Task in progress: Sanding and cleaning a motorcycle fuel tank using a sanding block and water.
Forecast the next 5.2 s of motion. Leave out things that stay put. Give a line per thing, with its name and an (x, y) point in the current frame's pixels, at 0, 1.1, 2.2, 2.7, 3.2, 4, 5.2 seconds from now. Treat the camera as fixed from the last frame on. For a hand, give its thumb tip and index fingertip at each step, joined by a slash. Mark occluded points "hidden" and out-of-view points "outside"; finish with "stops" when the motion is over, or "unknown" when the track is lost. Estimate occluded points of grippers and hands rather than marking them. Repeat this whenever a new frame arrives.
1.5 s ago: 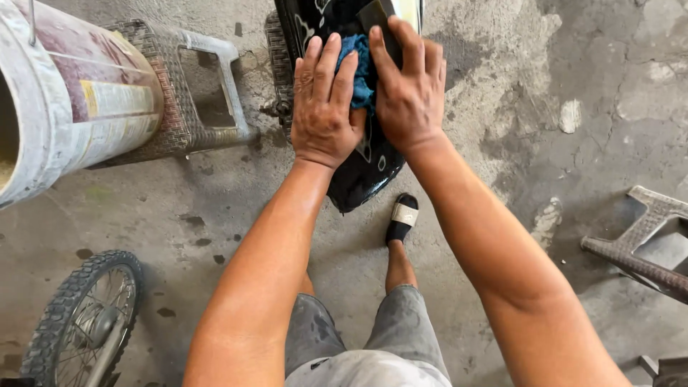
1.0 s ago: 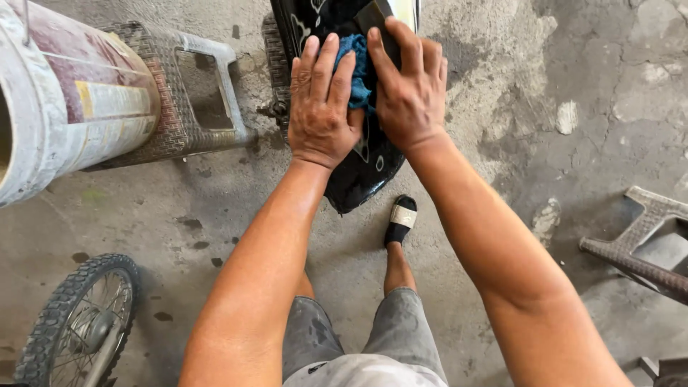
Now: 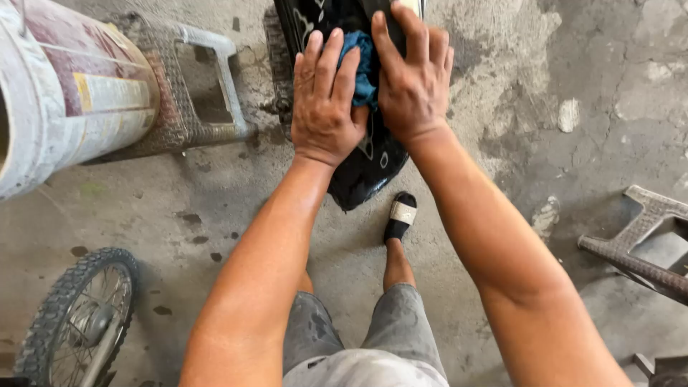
blue cloth: (358, 68) (358, 76) (360, 79) (358, 81) (356, 82) (360, 83) (359, 87)
dark sanding block: (389, 19) (391, 53) (400, 106) (397, 103) (389, 94) (396, 108) (401, 81)
right hand: (391, 64)/(381, 28) (389, 92)/(379, 59) (398, 133)/(392, 105) (394, 125)/(389, 99) (387, 125)/(380, 96) (390, 136)/(386, 112) (398, 113)/(391, 83)

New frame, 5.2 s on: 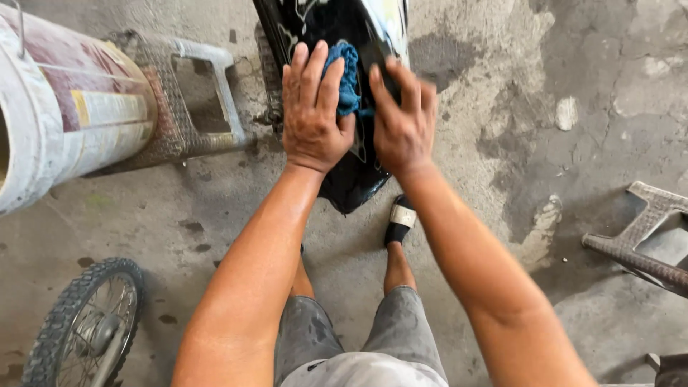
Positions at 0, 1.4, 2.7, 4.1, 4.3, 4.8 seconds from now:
dark sanding block: (385, 70) (383, 65) (379, 65) (384, 91) (356, 16) (364, 31)
right hand: (384, 103)/(375, 72) (382, 96)/(372, 69) (380, 96)/(367, 65) (387, 120)/(376, 94) (370, 66)/(352, 28) (373, 70)/(358, 38)

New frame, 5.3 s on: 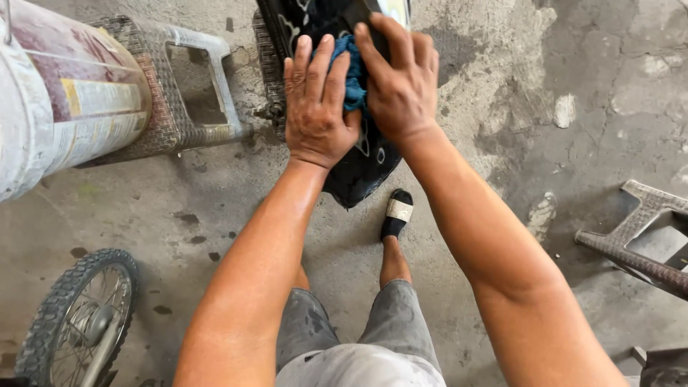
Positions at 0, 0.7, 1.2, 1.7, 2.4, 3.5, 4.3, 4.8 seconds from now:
blue cloth: (349, 72) (352, 82) (360, 78) (364, 75) (365, 81) stops
dark sanding block: (368, 26) (395, 103) (415, 152) (416, 163) (429, 119) (425, 85) (418, 115) (426, 135)
left hand: (353, 105)/(345, 58) (351, 104)/(348, 56) (354, 102)/(354, 53) (357, 102)/(357, 54) (358, 105)/(361, 55) (361, 103)/(358, 55) stops
right hand: (378, 73)/(366, 40) (387, 127)/(386, 102) (396, 169)/(407, 148) (405, 173)/(418, 153) (416, 142)/(429, 120) (418, 114)/(425, 87) (409, 136)/(418, 112) (414, 147)/(427, 127)

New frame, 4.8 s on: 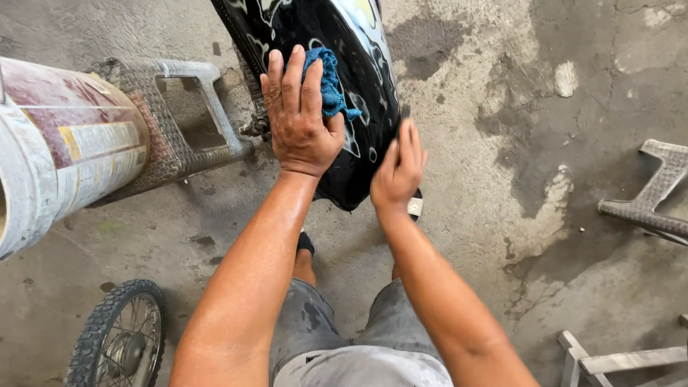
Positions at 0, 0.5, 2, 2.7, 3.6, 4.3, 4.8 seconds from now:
blue cloth: (327, 83) (325, 78) (324, 81) (328, 70) (364, 151) (373, 180) (300, 261)
dark sanding block: (403, 125) (399, 130) (398, 135) (388, 33) (424, 187) (424, 196) (366, 223)
left hand: (328, 107)/(316, 58) (330, 106)/(317, 58) (328, 107)/(316, 59) (331, 104)/(317, 54) (382, 174)/(414, 156) (375, 199)/(395, 183) (278, 243)/(281, 227)
right hand: (393, 139)/(403, 117) (389, 147)/(399, 124) (388, 154)/(395, 132) (388, 80)/(393, 51) (425, 200)/(428, 182) (428, 207)/(430, 190) (373, 216)/(362, 195)

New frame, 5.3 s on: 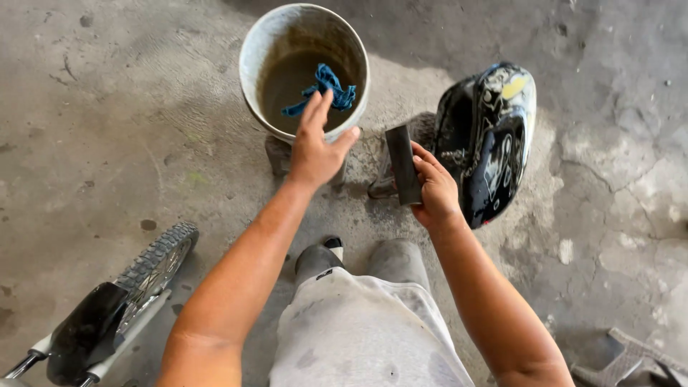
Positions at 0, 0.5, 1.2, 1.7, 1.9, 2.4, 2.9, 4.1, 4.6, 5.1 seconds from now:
blue cloth: (326, 90) (251, 60) (254, 60) (256, 60) (268, 60) (312, 53) (383, 94) (505, 124) (507, 108) (501, 109)
dark sanding block: (403, 164) (267, 138) (245, 130) (279, 122) (301, 126) (308, 118) (343, 149) (437, 171) (473, 135) (459, 144)
left hand: (355, 129)/(331, 94) (269, 144)/(271, 139) (245, 132)/(244, 129) (277, 119)/(273, 109) (298, 109)/(299, 97) (305, 115)/(303, 99) (343, 148)/(347, 131) (436, 181)/(433, 163) (468, 153)/(471, 135) (461, 155)/(461, 141)
right hand: (416, 159)/(406, 142) (274, 126)/(268, 119) (308, 131)/(303, 121) (276, 73)/(265, 69) (271, 76)/(272, 60) (309, 36)/(326, 58) (374, 77)/(394, 83) (483, 145)/(489, 123) (488, 122)/(501, 104) (480, 121)/(493, 105)

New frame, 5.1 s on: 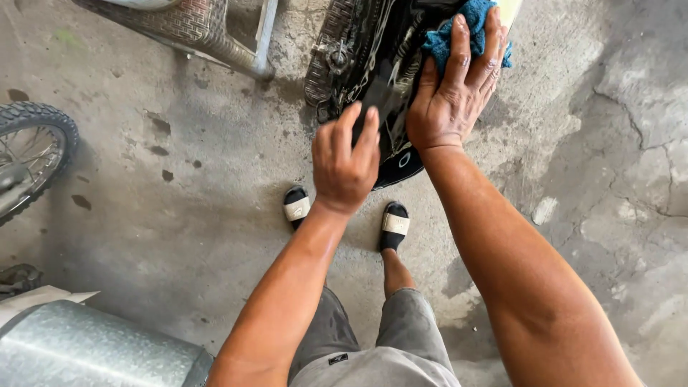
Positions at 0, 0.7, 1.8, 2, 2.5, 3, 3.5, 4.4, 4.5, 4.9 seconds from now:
dark sanding block: (373, 104) (391, 42) (365, 124) (395, 24) (394, 21) (396, 22) (388, 46) (396, 33) (368, 101) (385, 52)
left hand: (377, 125)/(376, 101) (387, 86)/(388, 56) (373, 135)/(370, 109) (396, 66)/(396, 37) (396, 69)/(394, 36) (392, 75)/(393, 41) (388, 84)/(388, 50) (385, 82)/(389, 47) (373, 121)/(375, 91) (385, 88)/(387, 56)
right hand: (432, 58)/(459, 25) (430, 60)/(451, 28) (423, 57)/(454, 22) stops

